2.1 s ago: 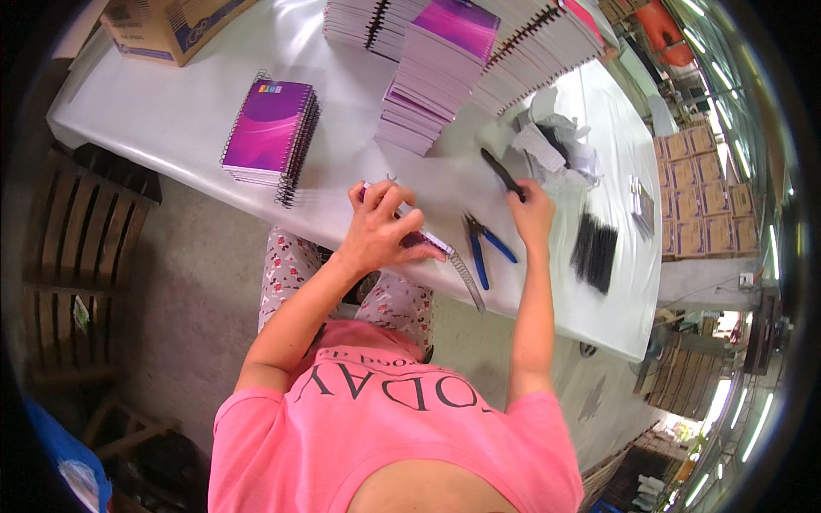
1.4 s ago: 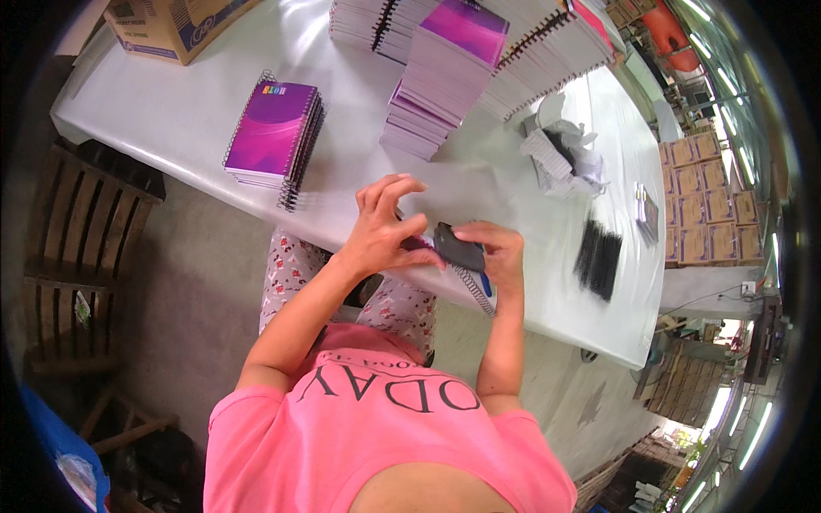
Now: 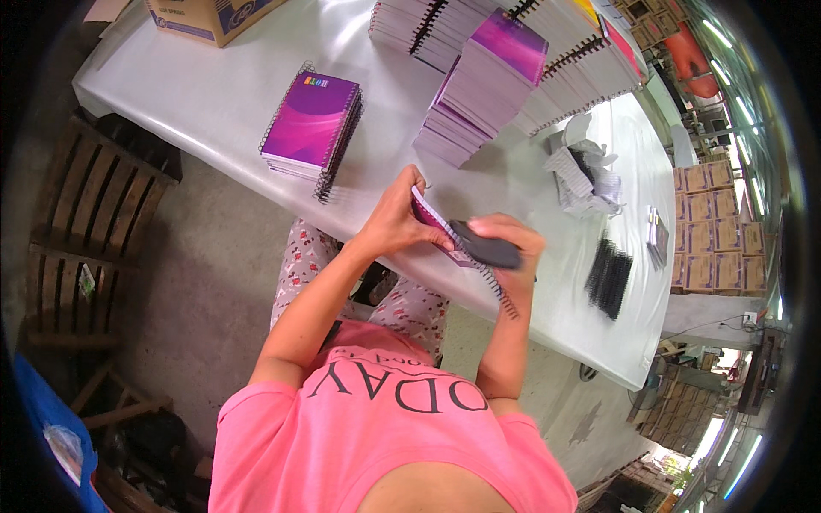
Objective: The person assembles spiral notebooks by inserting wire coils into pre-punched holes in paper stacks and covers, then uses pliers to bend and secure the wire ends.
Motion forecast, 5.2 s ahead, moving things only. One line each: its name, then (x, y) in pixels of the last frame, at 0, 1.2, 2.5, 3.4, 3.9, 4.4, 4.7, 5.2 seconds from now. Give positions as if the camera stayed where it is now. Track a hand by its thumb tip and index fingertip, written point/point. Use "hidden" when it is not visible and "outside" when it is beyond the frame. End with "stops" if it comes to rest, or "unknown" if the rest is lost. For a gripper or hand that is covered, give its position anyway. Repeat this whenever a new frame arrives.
black rubber pad: (486, 246) (481, 221) (483, 189) (483, 189) (485, 191) (464, 245) (453, 215) (517, 209)
purple notebook: (443, 231) (450, 236) (448, 224) (447, 222) (458, 241) (436, 226) (456, 243) (459, 223)
black spiral wire coil: (488, 274) (480, 251) (447, 208) (450, 213) (474, 246) (488, 278) (471, 246) (473, 216)
left hand: (452, 245)/(417, 191) (454, 240)/(427, 190) (447, 222)/(429, 200) (443, 217)/(431, 198) (444, 237)/(431, 207) (442, 238)/(426, 205) (443, 234)/(428, 200) (435, 216)/(420, 211)
right hand: (471, 238)/(473, 223) (490, 222)/(490, 205) (454, 217)/(460, 208) (438, 220)/(450, 215) (492, 212)/(497, 192) (470, 236)/(465, 219) (470, 227)/(459, 206) (512, 218)/(523, 192)

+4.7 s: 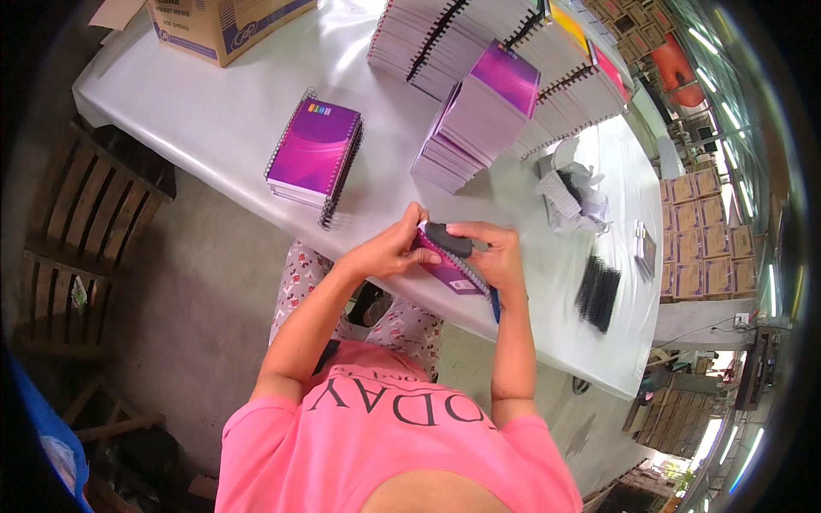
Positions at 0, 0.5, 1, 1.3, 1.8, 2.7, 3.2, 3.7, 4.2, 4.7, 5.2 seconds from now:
black rubber pad: (448, 239) (507, 232) stops
blue-handled pliers: (495, 305) (495, 305) (495, 305) (495, 305) (495, 305) (494, 276) (473, 314) (451, 319) (467, 310) (456, 276) (452, 282)
purple notebook: (450, 264) (453, 245) (423, 243) (424, 246) (421, 245) (450, 250) (427, 242) (419, 246) (417, 232) (426, 228) (426, 211)
black spiral wire coil: (464, 267) (467, 239) (433, 229) (443, 236) (425, 231) (472, 244) (459, 248) (450, 252) (439, 226) (441, 218) (448, 208)
left hand: (438, 256)/(422, 224) (430, 239)/(416, 234) (412, 238)/(410, 231) (414, 240)/(413, 233) (408, 235)/(409, 223) (442, 262)/(449, 239) (418, 284)/(415, 281) (411, 290)/(387, 299) (398, 241)/(382, 219) (398, 232)/(395, 210) (398, 241)/(405, 226)
right hand: (463, 248)/(453, 229) (504, 239)/(514, 214) (435, 236)/(435, 222) (427, 242)/(434, 228) (420, 246)/(427, 231) (483, 291)/(512, 270) (456, 316)/(482, 292) (437, 324)/(454, 299) (447, 317)/(467, 287) (432, 286)/(451, 248) (430, 292)/(447, 251)

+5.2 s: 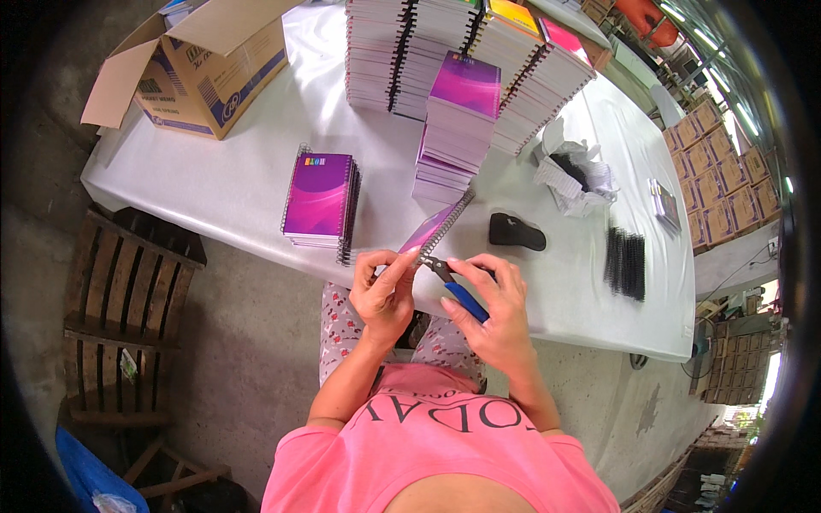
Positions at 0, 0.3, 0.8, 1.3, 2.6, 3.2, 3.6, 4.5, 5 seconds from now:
blue-handled pliers: (459, 290) (459, 298) (488, 301) (557, 284) stops
purple notebook: (430, 231) (424, 233) (420, 247) (395, 272) (311, 195) stops
purple notebook: (466, 85) (466, 85) (466, 85) (466, 85) (508, 76) (442, 260) (442, 262) (433, 261) (435, 260)
black spiral wire coil: (446, 224) (446, 224) (446, 243) (410, 263) (286, 185) stops
left hand: (412, 264)/(412, 249) (411, 268)/(417, 256) (409, 282)/(398, 291) (357, 287)/(313, 283) (315, 213)/(281, 190) (482, 283)/(460, 252) (478, 282)/(458, 262) (472, 271)/(453, 255) (473, 272)/(453, 256)
right hand: (448, 303)/(454, 263) (446, 315)/(449, 280) (480, 316)/(491, 282) (441, 261)/(442, 216) (499, 90)/(551, 45) (538, 268)/(560, 219) (604, 245)/(615, 236) (497, 269)/(496, 230) (494, 269)/(487, 252)

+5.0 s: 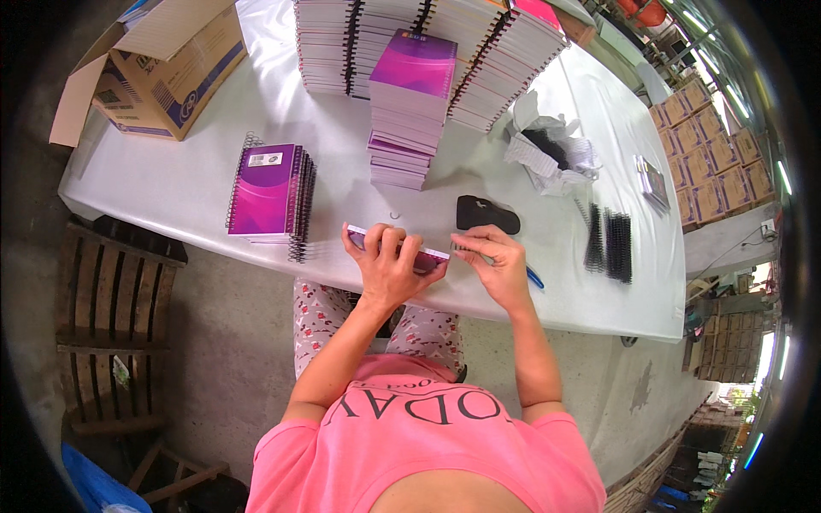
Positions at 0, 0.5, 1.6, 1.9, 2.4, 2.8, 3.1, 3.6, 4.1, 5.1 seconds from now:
black rubber pad: (488, 214) (488, 214) (471, 278) (448, 237) (423, 249) (420, 225) (523, 198) stops
blue-handled pliers: (534, 276) (534, 276) (534, 276) (534, 276) (534, 276) (534, 276) (505, 267) (437, 281) (409, 303) (497, 260)
purple notebook: (398, 249) (397, 249) (411, 252) (412, 247) (398, 240) (418, 249) (413, 242) (401, 233) (383, 217) (278, 179)
black spiral wire coil: (472, 254) (464, 275) (441, 268) (458, 262) (465, 269) (440, 248) (432, 228) (419, 221) (410, 213) (334, 184)
left hand: (440, 259)/(416, 244) (436, 268)/(415, 241) (436, 267)/(401, 245) (430, 262)/(398, 230) (431, 263)/(379, 208) (427, 254)/(379, 212) (398, 230)/(387, 225) (395, 245)/(378, 226) (390, 258)/(378, 246) (207, 203)/(193, 180)
right hand: (461, 257)/(452, 239) (464, 270)/(458, 240) (462, 260)/(446, 248) (456, 248)/(442, 232) (438, 238)/(417, 222) (443, 225)/(419, 209) (510, 260)/(534, 227) (430, 301)/(438, 258) (421, 323)/(402, 286) (275, 148)/(278, 90)

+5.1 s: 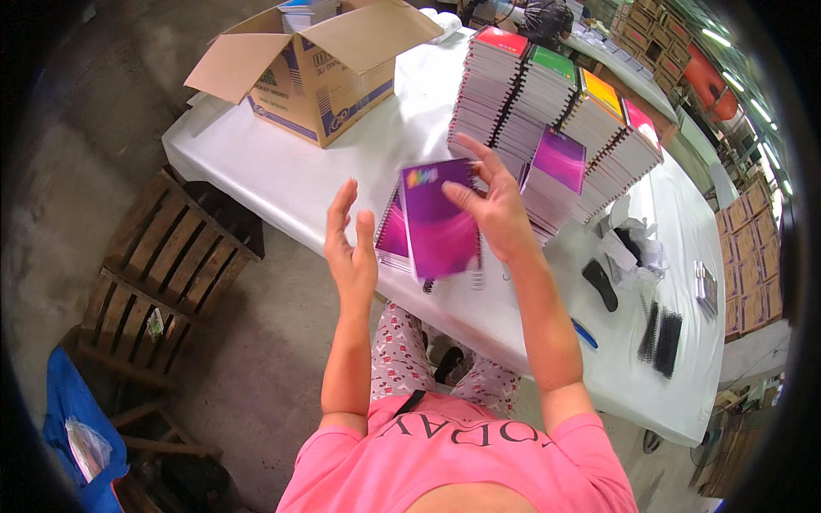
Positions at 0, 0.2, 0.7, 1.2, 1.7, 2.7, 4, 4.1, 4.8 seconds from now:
purple notebook: (440, 218) (421, 218) (425, 215) (413, 224) stops
purple notebook: (559, 159) (559, 159) (559, 159) (559, 159) (558, 159) (539, 315) (501, 311) (501, 310) (510, 314)
black spiral wire coil: (477, 237) (445, 230) (448, 229) (436, 241) (442, 236) stops
left hand: (380, 215)/(360, 190) (363, 222)/(376, 211) (359, 218)/(387, 207) (343, 226)/(384, 207) (407, 233)/(409, 207) (543, 321)/(547, 294) (532, 326)/(521, 307) stops
right hand: (448, 193)/(457, 147) (436, 198)/(442, 175) (440, 197)/(441, 172) (431, 199)/(431, 180) (559, 172)/(597, 145) (541, 328)/(573, 285) (561, 326)/(561, 314) (560, 327)/(561, 314) (550, 336)/(552, 317)

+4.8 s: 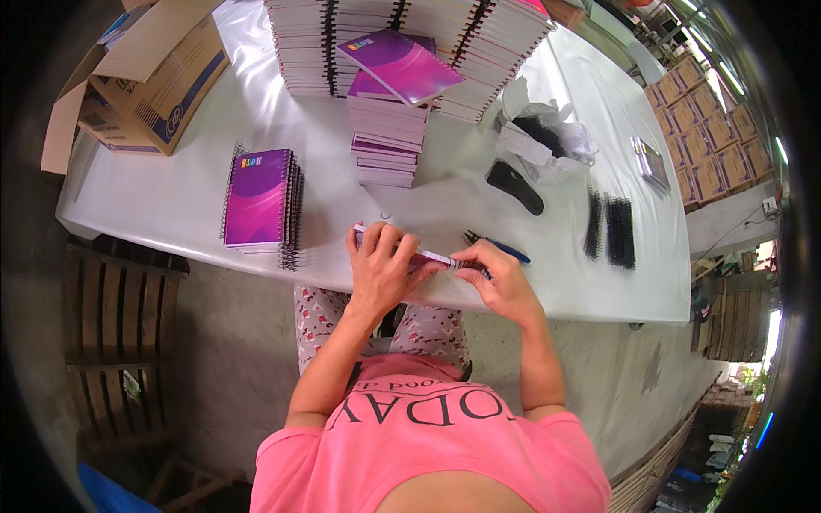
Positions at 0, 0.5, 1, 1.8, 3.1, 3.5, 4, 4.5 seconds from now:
black rubber pad: (514, 187) (518, 189) (476, 284) (446, 252) (492, 199) stops
blue-handled pliers: (498, 248) (498, 248) (498, 248) (498, 248) (439, 275) (424, 291) (484, 260) (482, 262)
purple notebook: (410, 254) (418, 259) (417, 260) (422, 255) (405, 235) (389, 212) (346, 229) (266, 179)
black spiral wire coil: (471, 267) (465, 270) (450, 280) (470, 275) (417, 226) (404, 210) (336, 210) (219, 178)
left hand: (439, 268)/(412, 243) (436, 270)/(401, 250) (435, 273)/(402, 246) (435, 270)/(387, 220) (391, 247)/(384, 228) (378, 252)/(383, 228) (303, 256)/(264, 238) (231, 219)/(215, 205)
right hand: (461, 270)/(457, 247) (520, 214)/(518, 198) (472, 253)/(457, 242) (446, 232)/(432, 218) (434, 306)/(438, 257) (425, 314)/(418, 271) (476, 272)/(491, 245) (259, 156)/(265, 117)

